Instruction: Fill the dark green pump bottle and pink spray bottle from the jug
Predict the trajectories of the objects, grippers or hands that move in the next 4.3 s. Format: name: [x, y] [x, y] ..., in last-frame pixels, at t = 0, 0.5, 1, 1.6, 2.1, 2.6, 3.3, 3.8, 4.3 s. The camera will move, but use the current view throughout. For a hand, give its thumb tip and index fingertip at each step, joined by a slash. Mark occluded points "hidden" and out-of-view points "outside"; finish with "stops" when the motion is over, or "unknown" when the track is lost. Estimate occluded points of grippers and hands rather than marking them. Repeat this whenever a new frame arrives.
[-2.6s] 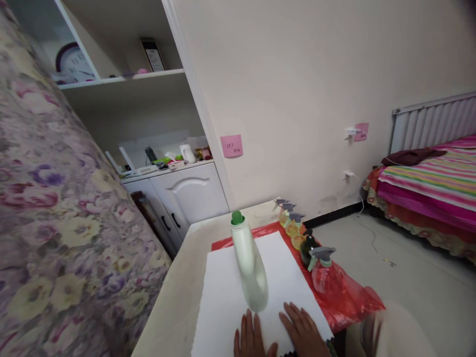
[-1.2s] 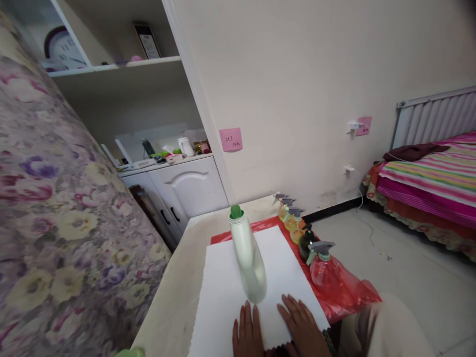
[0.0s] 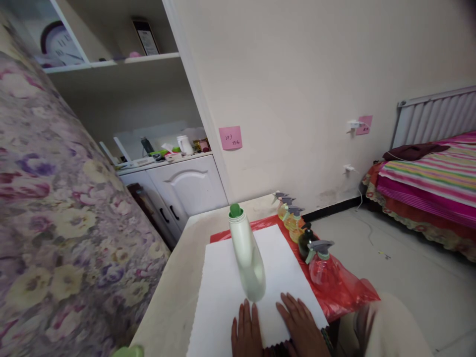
right hand: [300, 340]/[276, 305] [300, 340]/[276, 305] [300, 339]/[277, 304] [300, 340]/[277, 305] [301, 340]/[277, 305] [302, 338]/[278, 304] [302, 339]/[278, 305] [298, 345]/[279, 304] [287, 316]/[286, 288]

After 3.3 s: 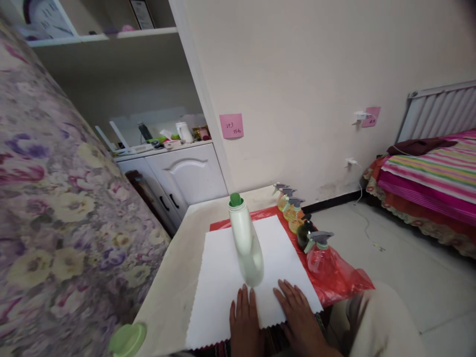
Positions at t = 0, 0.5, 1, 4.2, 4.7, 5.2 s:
right hand: [296, 321]/[274, 291] [292, 327]/[276, 290] [282, 301]/[282, 275] [273, 284]/[274, 261] [279, 288]/[276, 265] [279, 294]/[280, 272]

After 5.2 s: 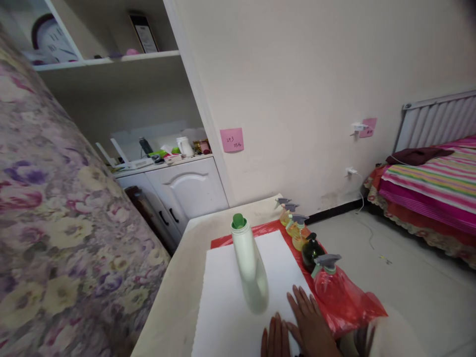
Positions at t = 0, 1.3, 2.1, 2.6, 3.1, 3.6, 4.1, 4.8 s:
right hand: [288, 321]/[287, 295] [295, 319]/[292, 297] [287, 309]/[286, 286] [287, 310]/[286, 287] [287, 323]/[278, 314] [288, 313]/[279, 288] [288, 317]/[292, 265] [301, 294]/[313, 250]

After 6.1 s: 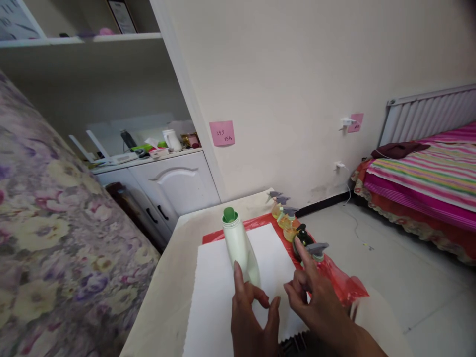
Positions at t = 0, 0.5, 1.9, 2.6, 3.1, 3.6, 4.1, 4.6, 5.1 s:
pink translucent spray bottle: [320, 267] [320, 267] [338, 257] outside hidden hidden outside outside outside
grey and green trigger spray head with tube: [316, 249] [316, 249] [341, 237] [274, 325] outside outside [271, 343] [268, 318] [266, 317]
left hand: [269, 293]/[233, 267] [276, 317]/[275, 298] [277, 322]/[279, 307] [269, 336]/[270, 297] outside/[275, 335] outside/[275, 337] [282, 356]/[270, 320] [281, 342]/[273, 303] [275, 333]/[274, 307]
right hand: [289, 284]/[296, 241] [314, 307]/[308, 294] [330, 268]/[345, 247] outside/[278, 307] outside/[261, 337] outside/[261, 341] outside/[264, 341] outside/[268, 316] outside/[267, 311]

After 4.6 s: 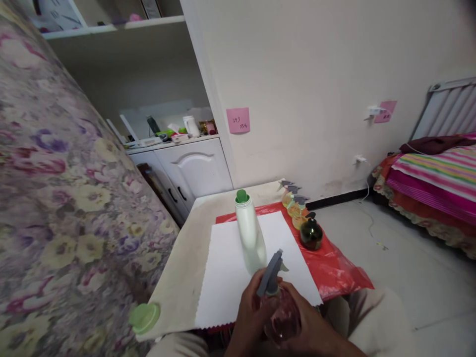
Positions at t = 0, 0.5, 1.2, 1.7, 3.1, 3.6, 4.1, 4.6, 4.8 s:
pink translucent spray bottle: [282, 315] [282, 311] [284, 309] [287, 310] [290, 303] [283, 259] [276, 220] [261, 196] [260, 195]
grey and green trigger spray head with tube: [271, 275] [270, 277] [252, 265] [245, 267] [189, 250] [216, 247] [218, 253] [217, 254] [217, 260]
left hand: [281, 301]/[276, 272] [276, 294]/[277, 276] [265, 279]/[264, 263] [261, 279]/[260, 265] [195, 254]/[199, 245] [210, 258]/[217, 253] [208, 264]/[217, 256] [207, 262]/[216, 257] [207, 268]/[215, 260]
right hand: [278, 352]/[270, 283] [276, 344]/[270, 278] [284, 343]/[278, 284] [288, 345]/[281, 284] [289, 330]/[283, 280] unknown

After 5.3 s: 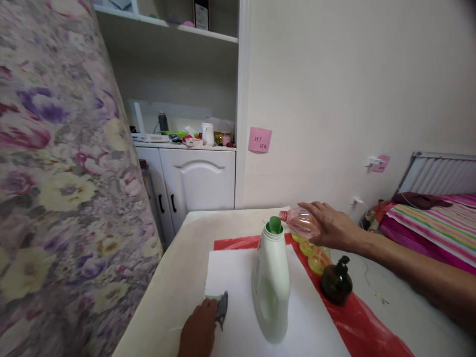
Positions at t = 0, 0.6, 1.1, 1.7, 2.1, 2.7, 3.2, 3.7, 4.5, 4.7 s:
right hand: [316, 235]/[300, 207] [316, 231]/[298, 203] [317, 227]/[296, 202] [319, 226]/[296, 200] [317, 225]/[295, 200] [320, 223]/[296, 198] [321, 221]/[297, 197] [323, 220]/[298, 197] [319, 220]/[295, 197] [318, 219]/[294, 198]

